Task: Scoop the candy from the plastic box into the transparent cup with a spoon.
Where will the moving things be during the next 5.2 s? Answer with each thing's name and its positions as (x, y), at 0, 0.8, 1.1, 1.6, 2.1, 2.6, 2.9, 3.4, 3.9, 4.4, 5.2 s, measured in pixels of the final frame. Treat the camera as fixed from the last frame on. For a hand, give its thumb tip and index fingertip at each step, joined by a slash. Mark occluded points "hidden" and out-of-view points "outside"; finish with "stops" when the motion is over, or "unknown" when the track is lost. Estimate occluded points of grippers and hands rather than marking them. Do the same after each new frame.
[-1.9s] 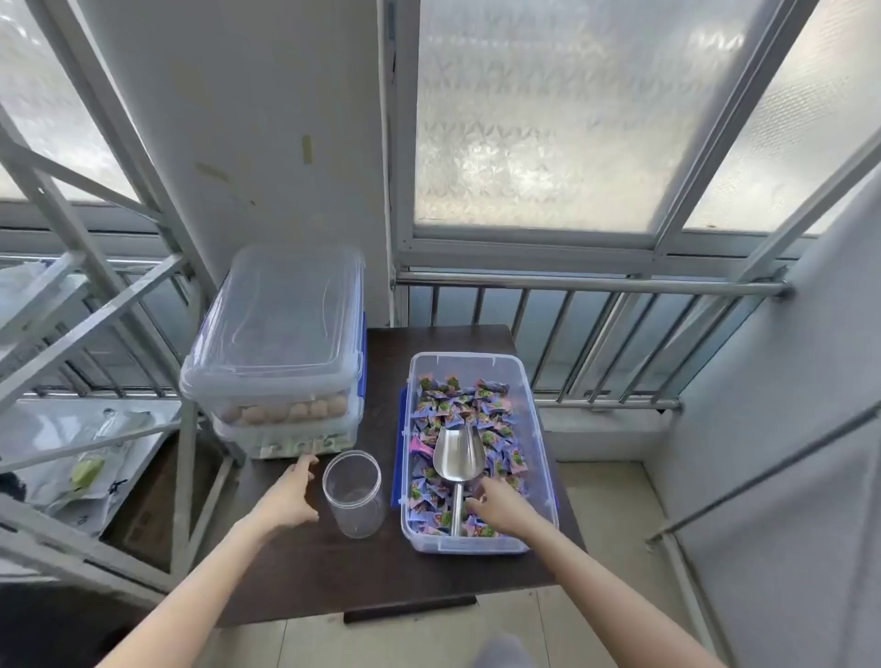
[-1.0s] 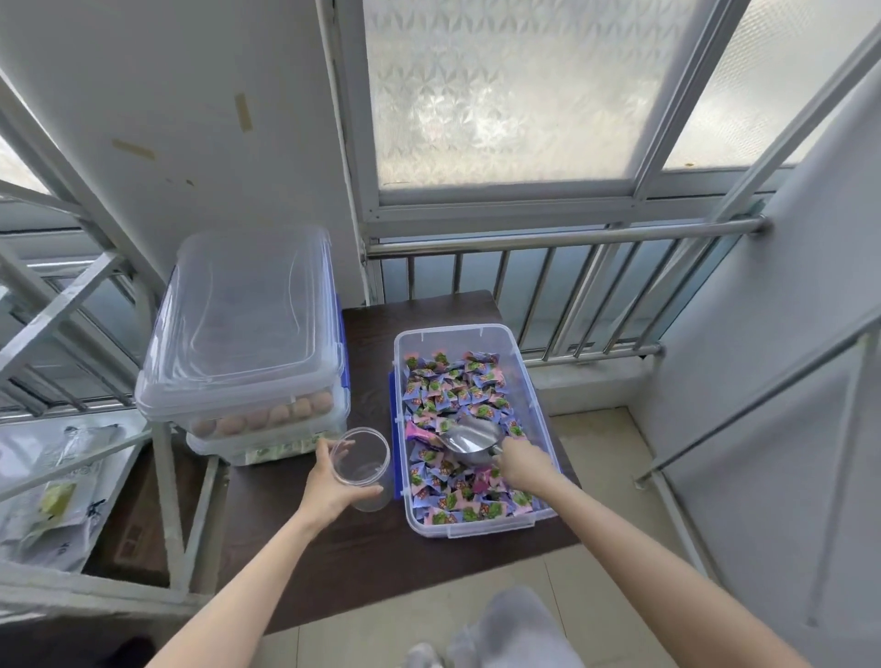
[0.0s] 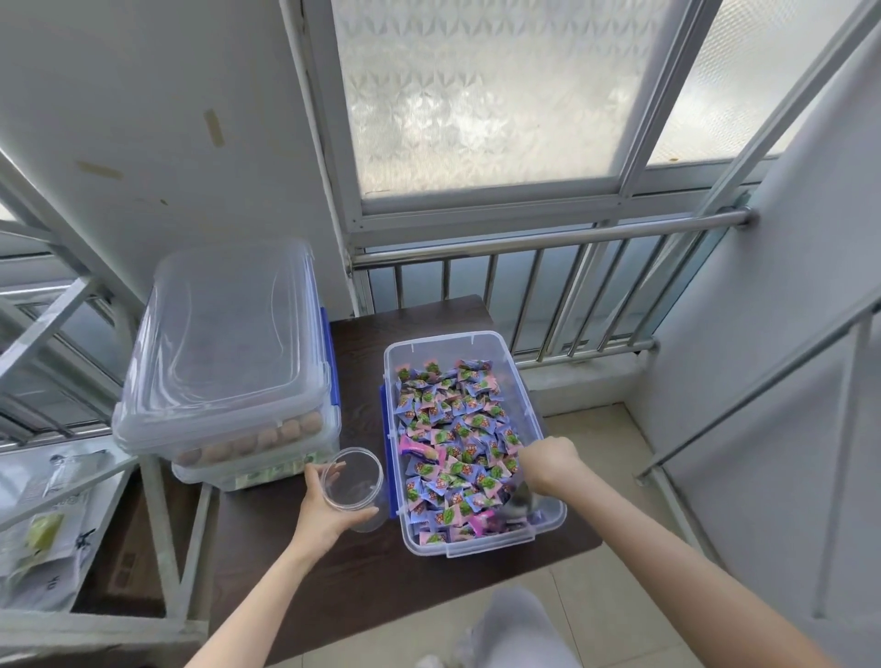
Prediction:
transparent plastic cup: (355, 488) (353, 487) (355, 489) (355, 486) (374, 443) (393, 432) (385, 428) (382, 429) (369, 435) (370, 441) (376, 443)
metal scoop: (515, 501) (441, 433) (434, 422) (441, 418) (476, 416) (454, 416) (438, 406) (432, 399) (450, 393) (517, 482) (493, 464)
bunch of wrapped candies: hidden (430, 415) (431, 415) (438, 412) (469, 410) (444, 412) (424, 404) (393, 422) (367, 437) (367, 445) (372, 446)
left hand: (378, 516)/(340, 476) (380, 517)/(341, 477) (381, 516)/(342, 477) (382, 513)/(342, 475) (394, 469)/(368, 425) (422, 456)/(395, 402) (412, 452)/(389, 398) (409, 452)/(384, 398) (397, 461)/(365, 416) (398, 467)/(358, 425) (403, 468)/(366, 424)
right hand: (536, 462)/(535, 467) (456, 459)/(457, 464) (447, 444)/(447, 449) (453, 446)/(452, 437) (498, 447)/(497, 447) (493, 426)/(509, 426) (483, 401)/(491, 398) (474, 393)/(489, 386) (494, 384)/(505, 380) (551, 469)/(569, 468) (538, 463)/(527, 453)

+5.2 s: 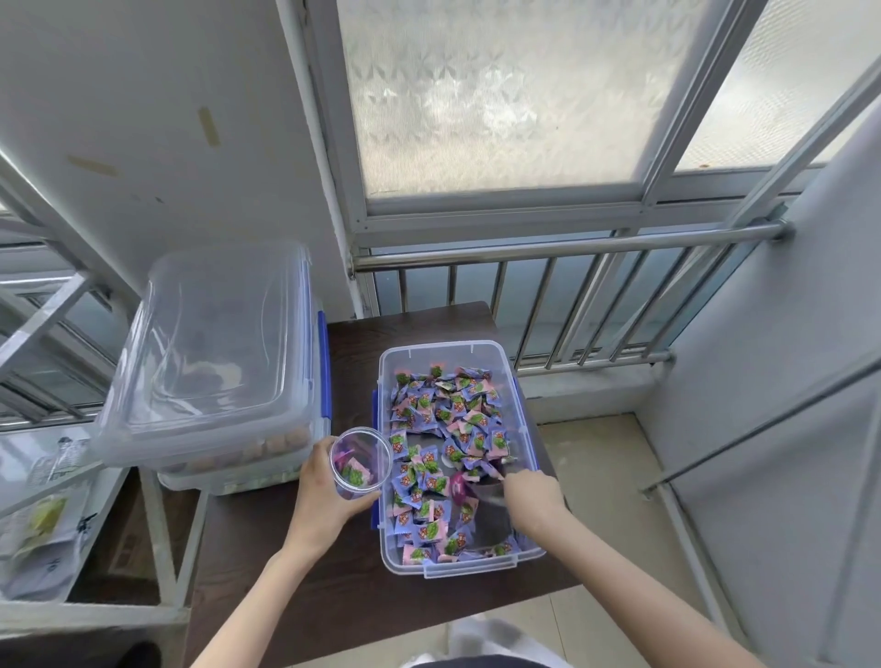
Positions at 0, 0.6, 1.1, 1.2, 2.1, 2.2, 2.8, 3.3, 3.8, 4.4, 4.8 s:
transparent plastic cup: (361, 464) (365, 468) (363, 463) (364, 462) (369, 443) (373, 440) (356, 456) (357, 466) (362, 468) (369, 471) (358, 474)
metal scoop: (482, 493) (464, 437) (463, 424) (461, 419) (423, 422) (425, 420) (492, 421) (507, 493) (462, 488) (433, 448) (426, 440)
bunch of wrapped candies: (355, 470) (359, 473) (357, 469) (358, 468) (368, 444) (373, 440) (355, 459) (354, 470) (359, 472) (362, 472) (356, 478)
left hand: (386, 494)/(350, 446) (392, 497)/(358, 446) (391, 495)/(358, 444) (390, 493)/(358, 443) (403, 465)/(368, 419) (402, 466)/(370, 416) (390, 483)/(349, 440) (386, 495)/(344, 448) (391, 495)/(349, 453) (391, 498)/(356, 448) (385, 504)/(353, 457)
right hand: (529, 497)/(519, 482) (477, 461)/(478, 475) (486, 458)/(484, 448) (485, 455)/(483, 436) (457, 412)/(477, 408) (455, 402)/(479, 405) (524, 411)/(534, 403) (538, 452)/(541, 457) (506, 485)/(510, 495) (455, 476)/(460, 473) (434, 472)/(453, 445)

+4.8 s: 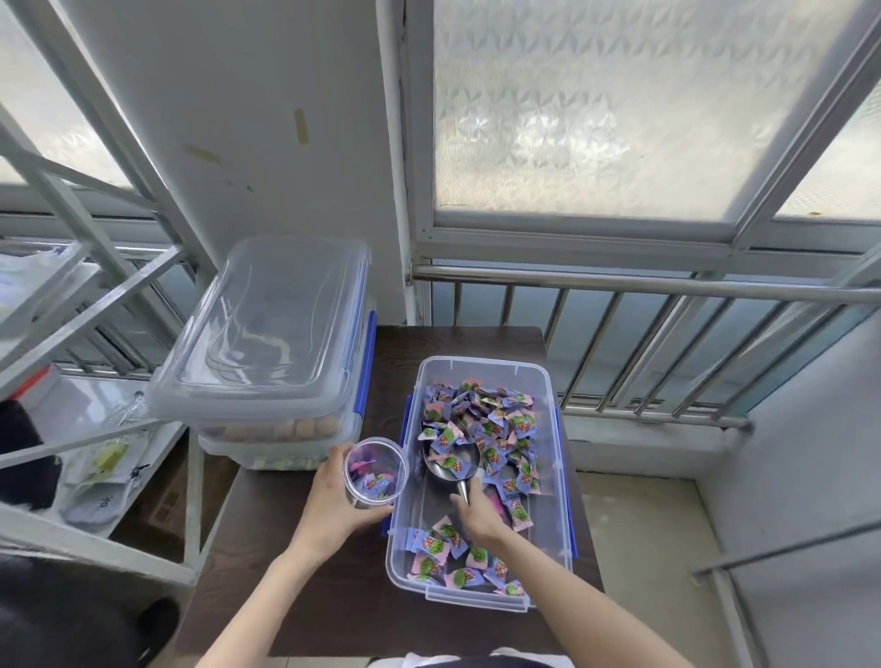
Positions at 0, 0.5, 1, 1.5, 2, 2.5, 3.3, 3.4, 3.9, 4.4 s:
transparent plastic cup: (374, 474) (384, 454) (391, 444) (377, 452) (378, 460) (388, 468) (380, 470) (379, 471) (383, 460) (380, 462)
metal scoop: (452, 456) (467, 444) (435, 438) (455, 428) (527, 546) (480, 457) (476, 437) (481, 431) (473, 437) (422, 453)
bunch of wrapped candies: (372, 478) (379, 458) (386, 446) (378, 453) (379, 460) (389, 468) (381, 470) (381, 469) (385, 460) (379, 460)
left hand: (395, 511)/(372, 456) (407, 490)/(382, 435) (413, 479)/(393, 422) (405, 487)/(373, 434) (402, 495)/(373, 443) (408, 501)/(381, 447) (400, 507)/(373, 450) (400, 507)/(373, 449) (408, 492)/(380, 442) (405, 497)/(385, 439)
right hand: (454, 491)/(479, 467) (495, 483)/(502, 489) (477, 448)/(493, 452) (500, 427)/(512, 422) (556, 526)/(572, 534) (511, 488)/(510, 484) (495, 479)/(493, 473) (496, 473)/(494, 461) (514, 468)/(520, 475) (464, 447)/(483, 455)

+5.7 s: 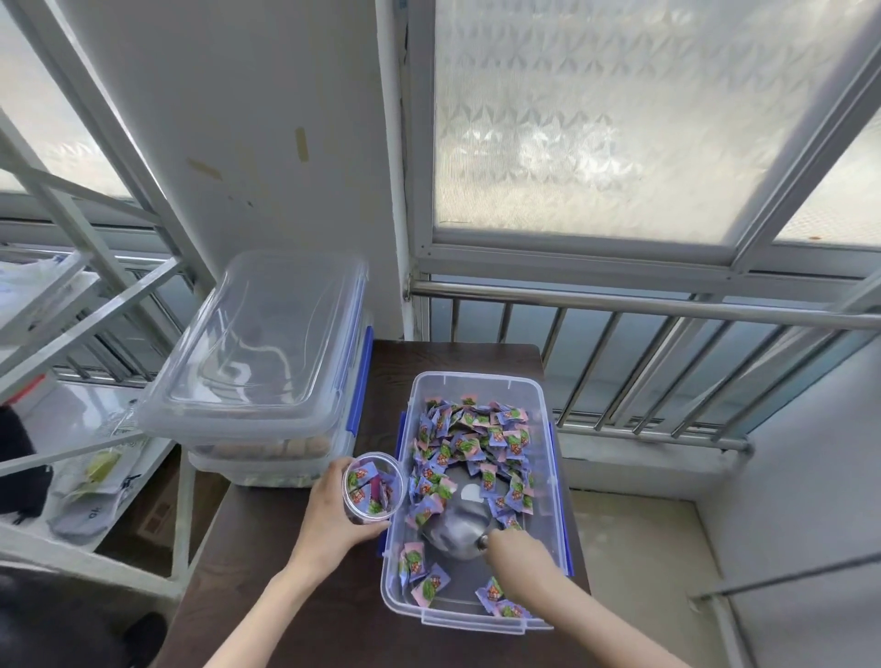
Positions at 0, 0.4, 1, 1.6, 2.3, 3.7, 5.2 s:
transparent plastic cup: (373, 489) (377, 492) (370, 487) (376, 475) stops
metal scoop: (458, 526) (449, 472) (457, 460) (429, 480) (444, 467) (456, 437) (457, 436)
bunch of wrapped candies: (370, 489) (374, 492) (369, 487) (373, 472) stops
left hand: (392, 527)/(366, 471) (394, 529)/(371, 475) (389, 529)/(365, 469) (400, 510)/(380, 452) (392, 515)/(366, 457) (397, 505)/(359, 447) (394, 509)/(359, 451)
right hand: (517, 556)/(497, 559) (456, 502)/(460, 501) (473, 501)/(476, 511) (469, 494)/(490, 500) (478, 468)/(496, 460) (498, 440)/(509, 441) (498, 433)/(520, 440)

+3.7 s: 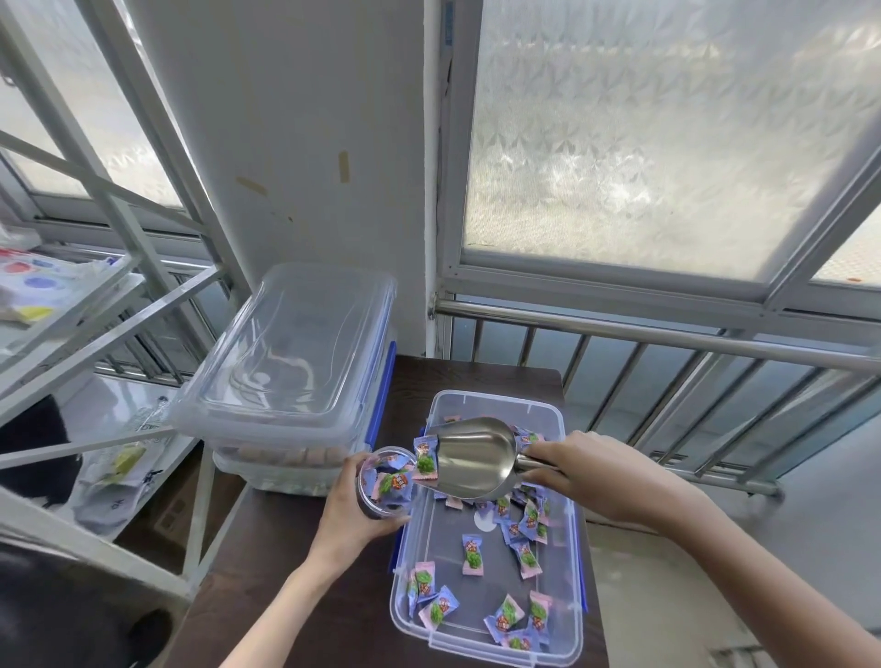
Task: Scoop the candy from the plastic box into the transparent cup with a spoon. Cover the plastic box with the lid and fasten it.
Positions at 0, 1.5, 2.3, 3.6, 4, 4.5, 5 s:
transparent plastic cup: (387, 483) (385, 489) (344, 528) stops
metal scoop: (475, 459) (476, 458) (490, 504) (458, 517) stops
clear plastic box lid: (293, 353) (293, 353) (293, 353) (293, 353) (297, 346) (300, 349) (360, 354)
bunch of wrapped candies: (390, 482) (387, 485) (339, 520) stops
left hand: (411, 523)/(378, 460) (408, 526)/(378, 465) (370, 557)/(332, 502) (257, 387)/(253, 382) (248, 362)/(236, 349) (242, 342)/(236, 331) (286, 335)/(292, 312)
right hand: (518, 466)/(529, 467) (519, 458)/(541, 467) (506, 555)/(523, 533) (386, 379)/(391, 392) (351, 372)/(357, 345) (364, 361)/(366, 347) (430, 342)/(433, 316)

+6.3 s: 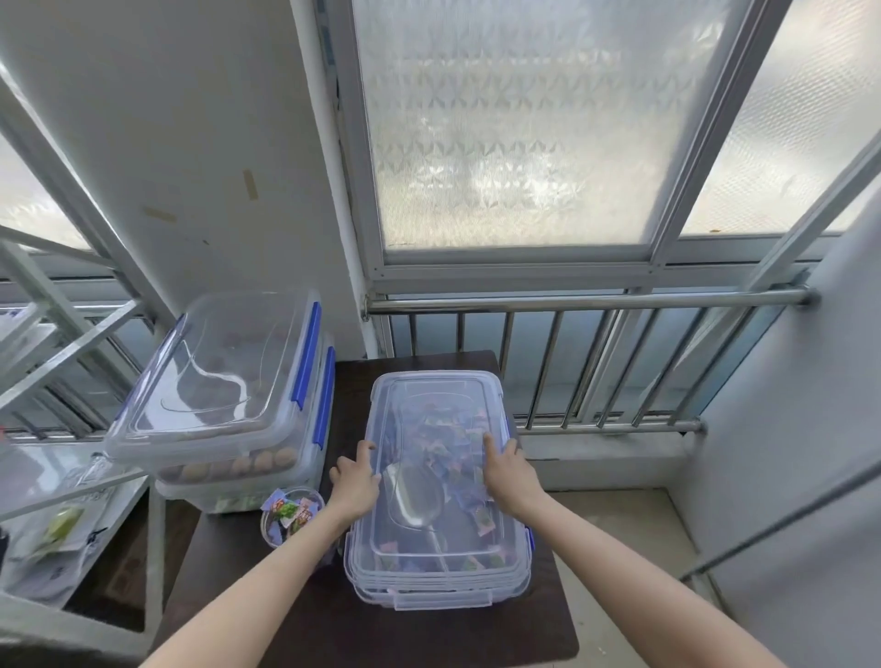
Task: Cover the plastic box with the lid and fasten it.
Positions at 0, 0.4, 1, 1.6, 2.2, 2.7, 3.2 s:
left hand: (374, 471)/(370, 449) (375, 485)/(368, 446) (373, 452)/(365, 430) (369, 452)/(367, 425) (378, 454)/(368, 421) stops
right hand: (494, 467)/(488, 434) (504, 485)/(490, 435) (484, 455)/(488, 419) (492, 448)/(485, 418) (496, 449)/(476, 418) (500, 459)/(478, 417) (492, 467)/(484, 425)

